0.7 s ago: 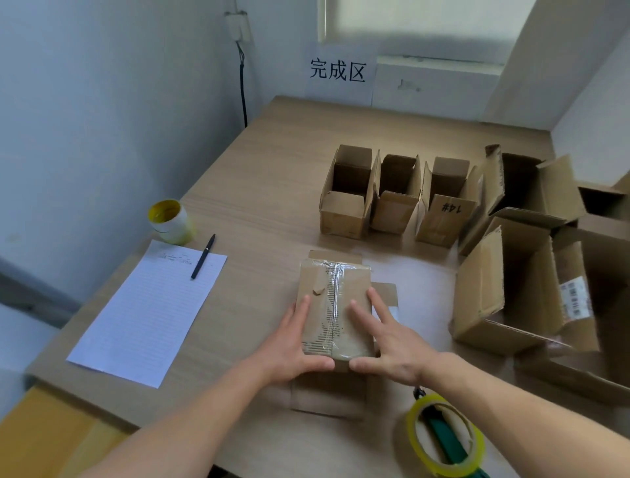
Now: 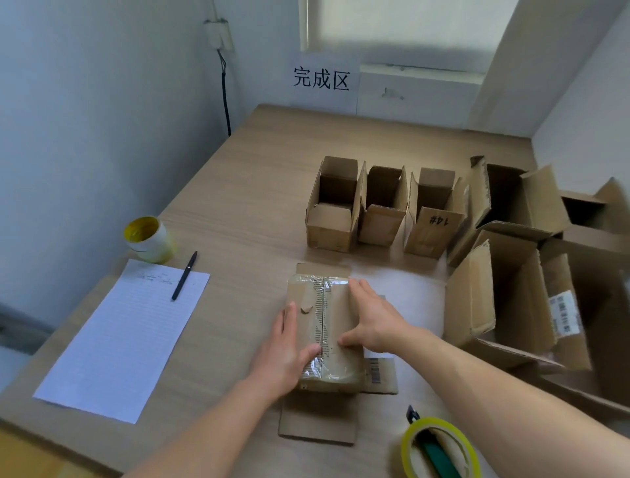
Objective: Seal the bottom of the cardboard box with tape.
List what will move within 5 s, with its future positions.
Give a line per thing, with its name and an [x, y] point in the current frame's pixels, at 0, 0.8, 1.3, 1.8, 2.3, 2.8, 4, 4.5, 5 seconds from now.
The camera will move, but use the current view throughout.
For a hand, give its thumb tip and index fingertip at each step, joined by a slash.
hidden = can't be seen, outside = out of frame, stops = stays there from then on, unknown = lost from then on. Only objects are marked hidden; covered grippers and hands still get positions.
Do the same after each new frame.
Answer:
small cardboard box with taped bottom: [326, 335] [321, 335] [323, 336] [327, 337] [325, 338] [322, 342] [304, 331] [326, 320] [396, 296]
left hand: [318, 339]/[289, 298] [326, 295]/[313, 260] [339, 302]/[337, 267] [348, 349]/[317, 301] [330, 364]/[283, 312] [322, 386]/[289, 322] [291, 330]/[280, 319] [277, 336]/[287, 316] [348, 305]/[363, 294]
right hand: [336, 341]/[350, 274] [336, 335]/[346, 266] [336, 340]/[345, 275] [337, 334]/[347, 276] [319, 338]/[345, 297] [328, 375]/[339, 312] [327, 339]/[336, 333] [373, 340]/[362, 331] [444, 320]/[450, 267]

